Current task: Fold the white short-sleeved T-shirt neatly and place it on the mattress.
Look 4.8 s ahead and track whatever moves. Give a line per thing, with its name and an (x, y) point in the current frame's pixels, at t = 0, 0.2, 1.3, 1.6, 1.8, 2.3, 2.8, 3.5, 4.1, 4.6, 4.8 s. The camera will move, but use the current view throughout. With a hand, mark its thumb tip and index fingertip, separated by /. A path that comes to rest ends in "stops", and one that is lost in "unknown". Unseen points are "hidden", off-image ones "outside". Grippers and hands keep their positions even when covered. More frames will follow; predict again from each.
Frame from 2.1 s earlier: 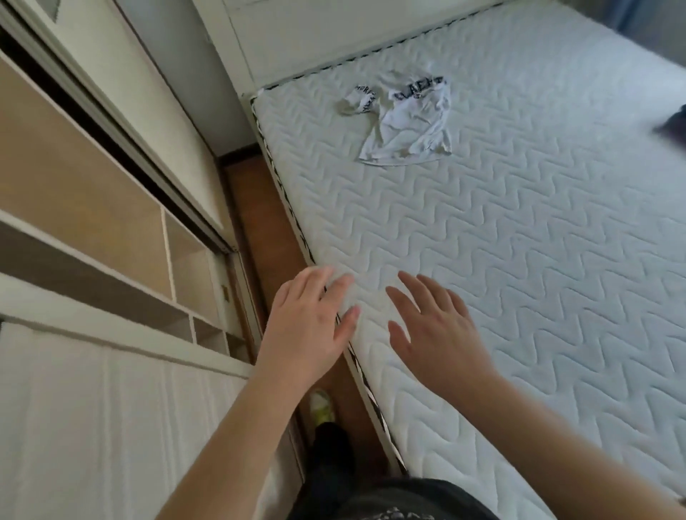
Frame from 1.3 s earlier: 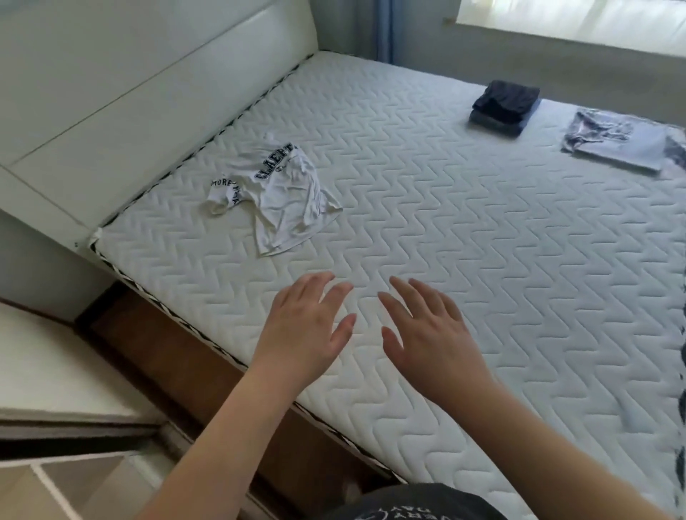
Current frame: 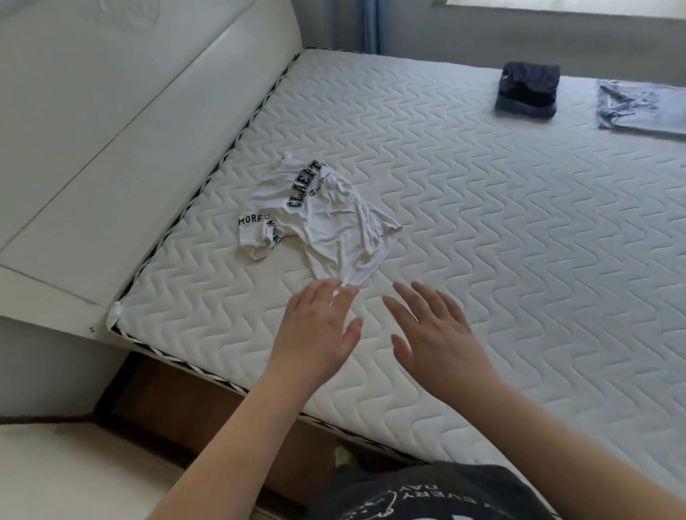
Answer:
white printed short-sleeved T-shirt: (322, 218) (322, 218) (322, 218) (325, 217) (326, 217) (324, 216) (305, 201) (281, 204) (310, 201) (338, 215) (356, 223)
left hand: (355, 316)/(349, 291) (369, 295)/(365, 275) (297, 256)/(303, 249) (303, 277)/(305, 262) (295, 273)/(298, 268) (298, 289)/(300, 283) (307, 287)/(310, 279) (259, 245)/(224, 234) (260, 264)/(274, 262) (285, 243)/(277, 233) (272, 223)/(270, 213)
right hand: (396, 334)/(393, 303) (401, 324)/(400, 288) (328, 274)/(335, 261) (334, 286)/(341, 279) (337, 289)/(343, 286) (342, 271)/(345, 272) (324, 219)/(327, 227) (259, 98)/(256, 107) (300, 49)/(292, 50) (389, 92)/(383, 95) (440, 94)/(435, 99)

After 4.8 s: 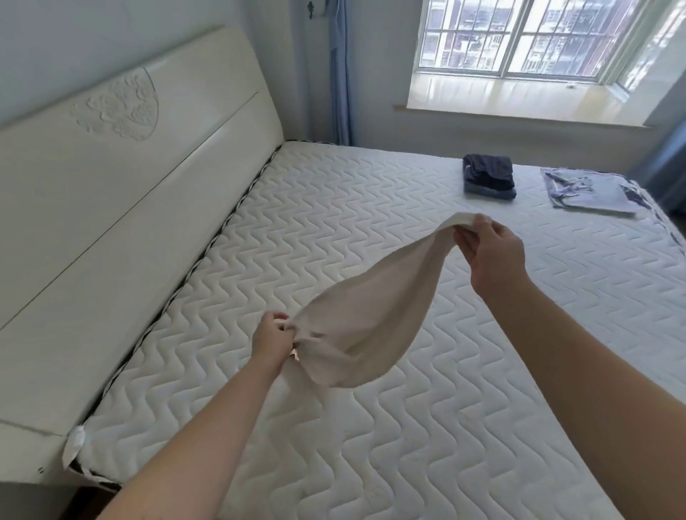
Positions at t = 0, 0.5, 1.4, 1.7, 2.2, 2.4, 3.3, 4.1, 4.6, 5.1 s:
white printed short-sleeved T-shirt: (370, 316) (400, 313) (416, 365) (420, 368) (427, 330) (446, 263) (446, 292) (424, 387) (428, 397) (424, 409)
left hand: (292, 331)/(289, 320) (276, 260)/(281, 274) (302, 317)/(307, 316) (288, 317)/(296, 318) (320, 249)/(330, 246) (333, 163)/(342, 158) (322, 284)/(321, 283) (284, 460)/(282, 466) (288, 499)/(282, 500) (287, 517)/outside
right hand: (476, 217)/(469, 219) (576, 258)/(573, 262) (593, 333)/(599, 343) (598, 364)/(599, 365) (599, 318)/(602, 310) (646, 222)/(658, 208) (588, 358)/(590, 348) outside outside outside

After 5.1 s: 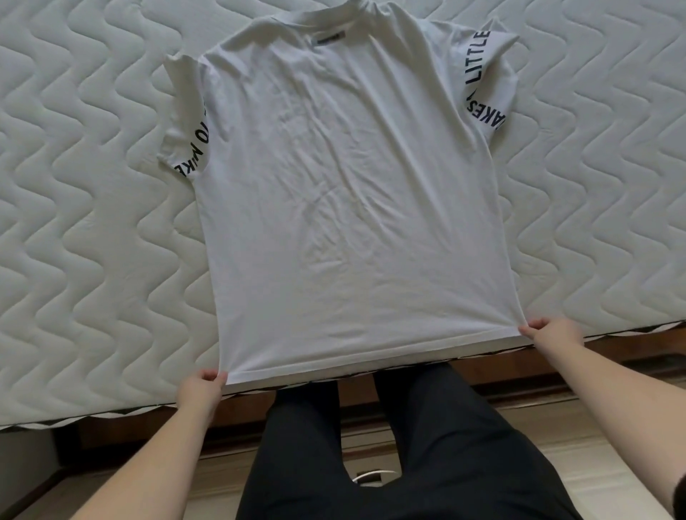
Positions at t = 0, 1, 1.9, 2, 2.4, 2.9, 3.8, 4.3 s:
white printed short-sleeved T-shirt: (352, 198) (341, 197) (321, 178) (320, 180) (317, 176) (313, 178) (325, 181) (324, 175)
left hand: (226, 373)/(221, 378) (198, 227)/(192, 220) (145, 159)/(147, 164) (149, 180)/(146, 183) (139, 125)/(110, 106) (128, 129)/(118, 127) (201, 119)/(193, 85) (195, 75)/(191, 77)
right hand: (515, 328)/(524, 333) (340, 193)/(347, 168) (194, 130)/(196, 103) (188, 135)/(193, 105) (194, 191)/(171, 171) (197, 189)/(187, 189) (217, 199)/(208, 179) (232, 126)/(234, 98)

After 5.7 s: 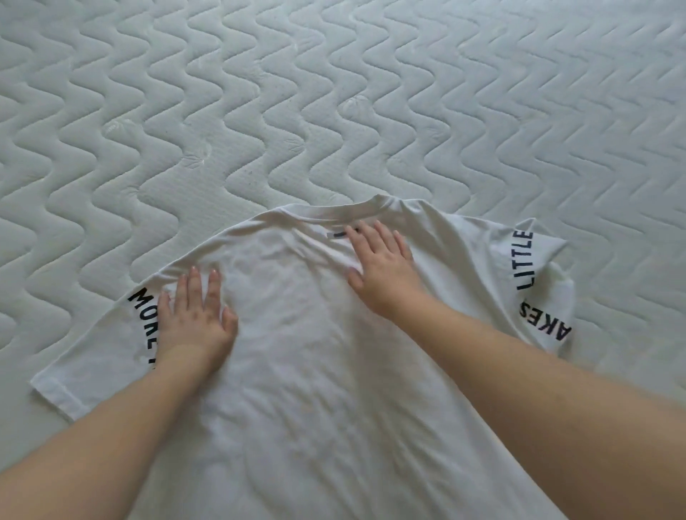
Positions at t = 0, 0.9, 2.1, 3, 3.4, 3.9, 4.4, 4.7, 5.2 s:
white printed short-sleeved T-shirt: (338, 413) (437, 394) (466, 401) (414, 410) (422, 413) (418, 412) (382, 377) (366, 378) (362, 394)
left hand: (223, 308)/(207, 274) (561, 262)/(521, 240) (599, 276)/(574, 257) (532, 367)/(547, 329) (547, 360)/(554, 349) (508, 263)/(501, 259) (409, 212)/(393, 198) (400, 197)/(395, 197) (434, 231)/(433, 202)
right hand: (351, 265)/(349, 223) (565, 311)/(575, 314) (589, 357)/(586, 348) (598, 339)/(582, 355) (596, 365)/(616, 361) (593, 318)/(596, 308) (509, 238)/(513, 214) (507, 221)/(508, 221) (524, 220)/(535, 210)

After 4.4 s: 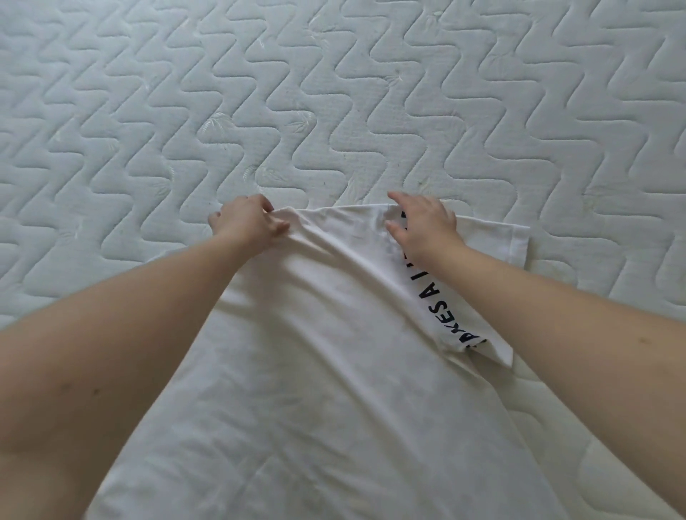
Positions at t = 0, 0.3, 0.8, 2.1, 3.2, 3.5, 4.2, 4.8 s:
white printed short-sleeved T-shirt: (300, 402) (288, 406) (297, 420) (297, 420) (311, 442) (312, 443) (297, 464) (297, 464)
left hand: (286, 220)/(270, 210) (270, 208)/(267, 209) (303, 236)/(296, 205) outside outside outside outside/(264, 499) (385, 363)/(377, 313)
right hand: (389, 217)/(392, 188) (391, 197)/(396, 194) (404, 191)/(418, 174) outside/(291, 486) outside outside (380, 487)/(387, 428) (511, 303)/(536, 275)

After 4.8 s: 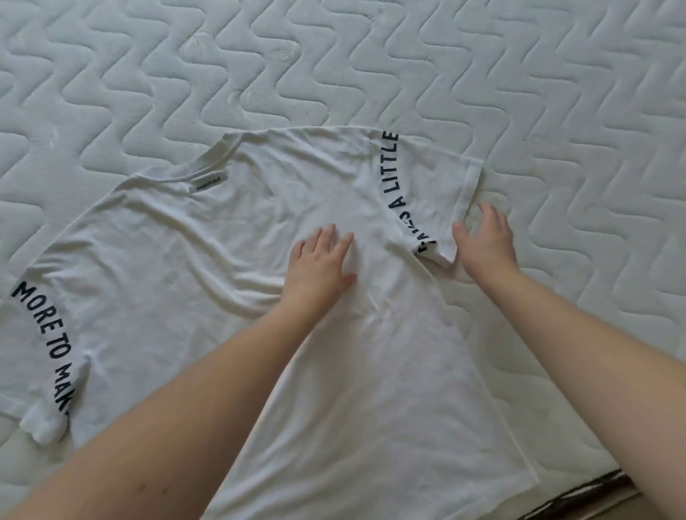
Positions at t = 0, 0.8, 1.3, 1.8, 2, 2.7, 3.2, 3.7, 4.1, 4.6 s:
white printed short-sleeved T-shirt: (273, 348) (279, 303) (245, 299) (219, 319) (234, 321) (234, 355) (244, 373) (238, 378) (238, 375) (230, 379)
left hand: (353, 270)/(348, 229) (319, 183)/(299, 133) (298, 170)/(289, 140) (246, 163)/(240, 187) (253, 240)/(233, 241) (333, 304)/(330, 328) (348, 332)/(345, 331) (370, 389)/(358, 379) (402, 468)/(391, 448) (338, 402)/(328, 428)
right hand: (457, 223)/(479, 203) (401, 139)/(399, 147) (247, 211)/(257, 210) (258, 249)/(271, 223) (310, 276)/(321, 255) (387, 387)/(388, 364) (433, 434)/(435, 431) (395, 515)/(415, 449) (452, 495)/(460, 485) (440, 453)/(460, 471)

